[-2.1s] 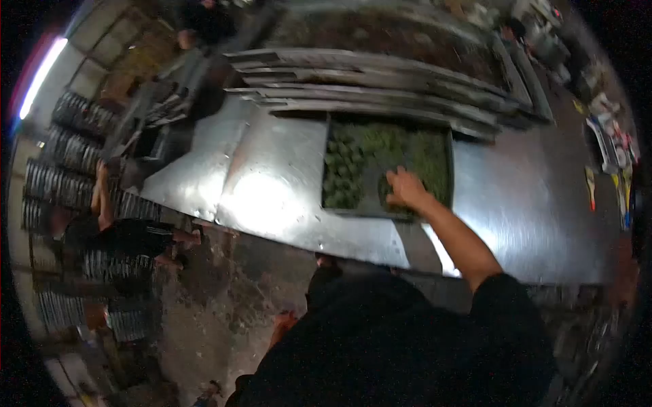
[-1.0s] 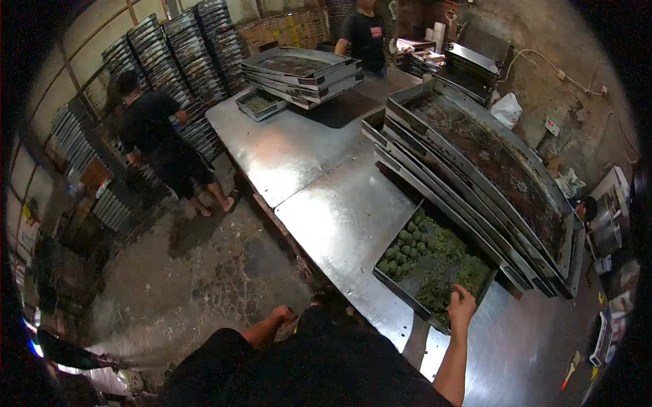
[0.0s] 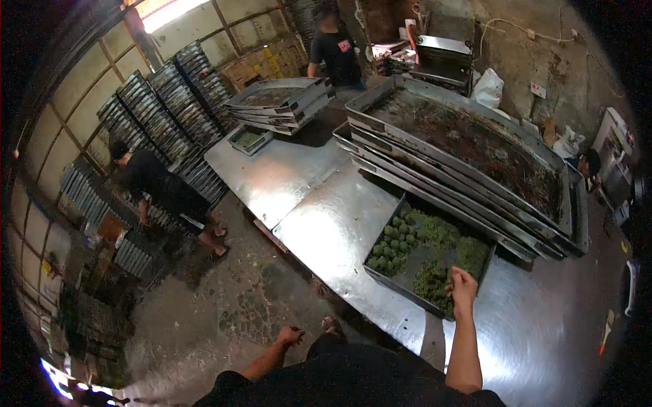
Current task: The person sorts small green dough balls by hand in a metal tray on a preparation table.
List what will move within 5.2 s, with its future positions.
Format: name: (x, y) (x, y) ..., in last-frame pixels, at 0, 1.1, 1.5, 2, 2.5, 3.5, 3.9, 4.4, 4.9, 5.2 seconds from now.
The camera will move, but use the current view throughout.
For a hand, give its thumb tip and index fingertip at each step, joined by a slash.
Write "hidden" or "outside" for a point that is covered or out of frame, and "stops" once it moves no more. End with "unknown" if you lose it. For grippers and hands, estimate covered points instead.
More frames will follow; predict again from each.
green dough ball: (455, 280) (463, 294) (456, 281) (457, 276) (436, 265) hidden hidden hidden hidden hidden
green dough ball: hidden hidden hidden hidden hidden hidden (456, 269) (459, 274) (461, 280) (467, 278)
left hand: (303, 331)/(302, 334) (285, 400)/(286, 399) (297, 349)/(298, 351) (300, 361)/(299, 365) (301, 319)/(303, 322) (302, 334)/(304, 336) (303, 328)/(308, 331) (309, 341)/(312, 344) (316, 328)/(315, 331) (311, 331)/(310, 335)
right hand: (455, 273)/(453, 271) (472, 275)/(464, 285) (462, 267)/(455, 275) (464, 264)/(458, 273) (443, 252)/(436, 261) (434, 281)/(431, 274) (453, 263)/(454, 258) (468, 257)/(462, 278) (459, 279)/(464, 269) (460, 274)/(469, 266)

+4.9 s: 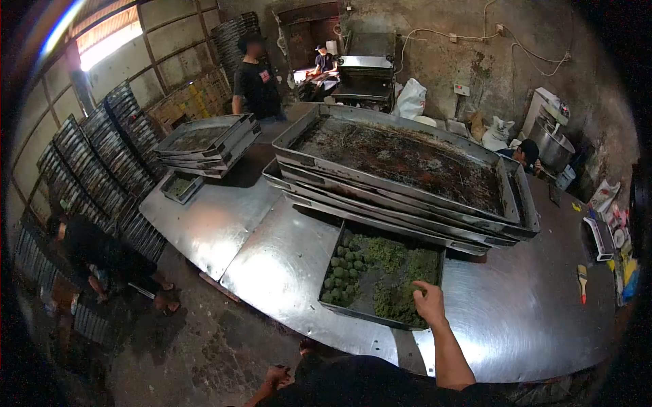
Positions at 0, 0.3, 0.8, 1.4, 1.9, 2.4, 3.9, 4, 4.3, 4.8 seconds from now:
green dough ball: (420, 292) (425, 288) (421, 287) (419, 287) (419, 291) (396, 291) hidden hidden hidden hidden
green dough ball: hidden hidden hidden hidden hidden hidden hidden hidden (404, 287) (428, 285)
left hand: (290, 368)/(289, 370) (286, 372)/(286, 376) (287, 374)/(287, 378) (290, 378)/(290, 380) (284, 376)/(283, 376) (276, 378)/(280, 381) (285, 378)/(288, 380) (278, 374)/(282, 378) (283, 372)/(286, 375) (283, 376)/(287, 379)
right hand: (417, 292)/(420, 281) (417, 287)/(424, 277) (427, 269)/(420, 282) (427, 270)/(422, 283) (421, 272)/(418, 287) (393, 270)/(393, 289) (397, 309)/(386, 302) (396, 310)/(385, 304) (396, 294)/(390, 282) (427, 273)/(425, 280)

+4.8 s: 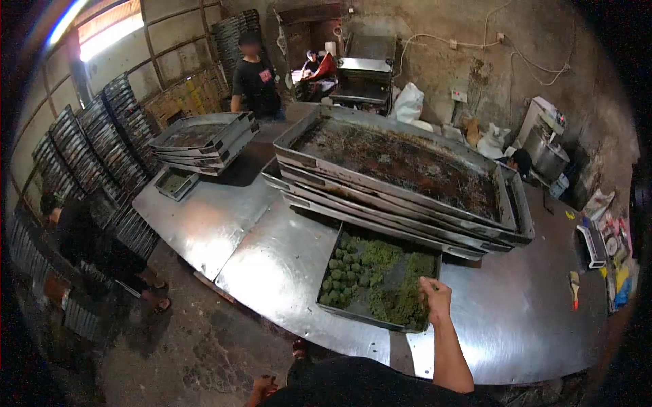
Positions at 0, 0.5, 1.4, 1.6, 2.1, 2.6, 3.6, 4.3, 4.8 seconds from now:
green dough ball: (427, 289) (421, 293) (425, 293) (426, 293) (428, 300) (429, 306) (364, 280) stops
right hand: (425, 277)/(424, 283) (420, 284)/(420, 278) (431, 282)/(422, 302) (425, 282)/(421, 285) (418, 298)/(419, 294) (429, 287)/(426, 305) (388, 306)/(395, 293) (422, 283)/(420, 296) (432, 291)/(424, 293)

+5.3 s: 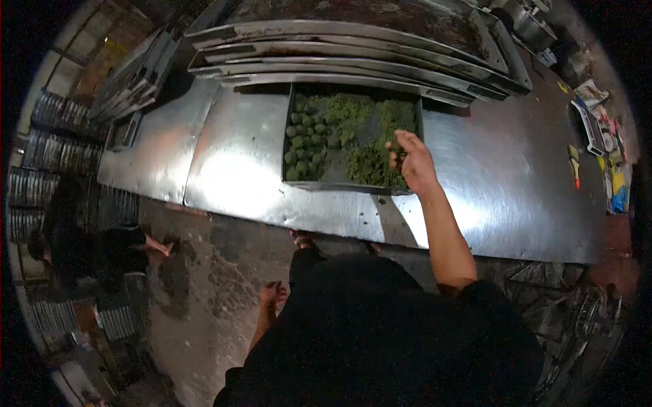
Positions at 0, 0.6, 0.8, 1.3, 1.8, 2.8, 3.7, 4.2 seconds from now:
green dough ball: (399, 151) (365, 139) (341, 136) (347, 139) hidden hidden hidden hidden
green dough ball: hidden hidden hidden hidden hidden (388, 148) (400, 151) (407, 156)
left hand: (279, 283)/(282, 286) (275, 296)/(279, 295) (271, 295)/(275, 295) (281, 292)/(280, 290) (281, 281)/(282, 282) (277, 260)/(282, 264) (289, 273)/(294, 273) (279, 250)/(284, 255)
right hand: (408, 129)/(400, 144) (369, 122)/(359, 134) (343, 111)/(340, 133) (350, 144)/(351, 128) (359, 181)/(348, 174) (386, 131)/(383, 137) (396, 143)/(393, 134) (403, 126)/(402, 153)

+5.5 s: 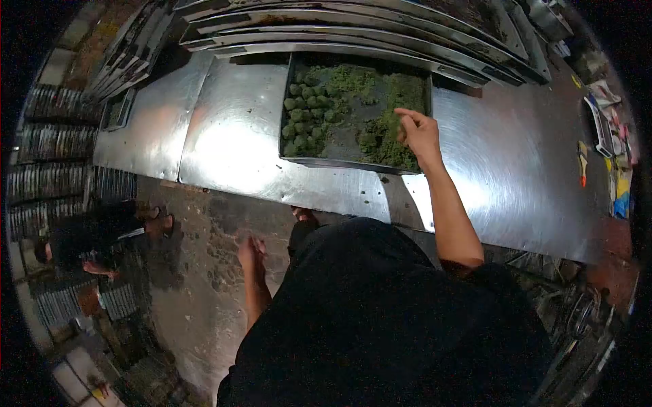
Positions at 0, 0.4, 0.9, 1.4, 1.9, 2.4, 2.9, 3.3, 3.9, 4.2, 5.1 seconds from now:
green dough ball: (411, 126) (402, 127) (404, 122) (410, 130) (399, 133) (389, 143) (318, 91) hidden hidden hidden hidden
left hand: (250, 237)/(259, 237) (289, 284)/(294, 285) (275, 238)/(278, 240) (276, 267)/(279, 268) (276, 265)/(279, 265) (262, 264)/(264, 263) (268, 271)/(271, 274) (265, 274)/(268, 275) (256, 263)/(261, 264) (278, 290)/(279, 293) (271, 260)/(274, 259)
right hand: (400, 117)/(395, 113) (396, 125)/(395, 117) (406, 103)/(395, 120) (410, 104)/(410, 126) (395, 105)/(394, 125) (390, 113)/(387, 129) (307, 82)/(311, 92) (340, 83)/(341, 62) (337, 80)/(340, 62) (348, 84)/(351, 62) (361, 111)/(367, 90)

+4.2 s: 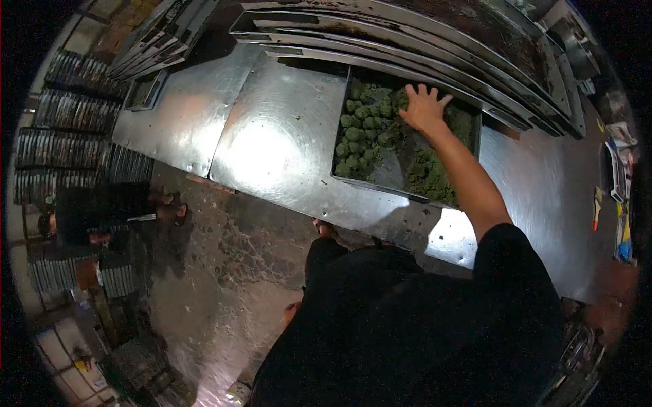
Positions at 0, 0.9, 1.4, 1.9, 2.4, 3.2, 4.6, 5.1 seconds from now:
green dough ball: hidden hidden hidden hidden (470, 173) (456, 173) (468, 166) (447, 162)
left hand: (296, 300)/(296, 303) (294, 270)/(297, 270) (296, 276)/(295, 276) (301, 259)/(302, 258) (301, 277)/(302, 279) (297, 267)/(301, 268) (298, 274)/(302, 274) (297, 274)/(300, 274)
right hand: (405, 110)/(411, 89) (417, 141)/(425, 121) (428, 181)/(428, 155) (431, 168)/(432, 156) (471, 146)/(464, 173) (455, 172)/(456, 169) (476, 144)/(466, 158) (456, 140)/(449, 157)

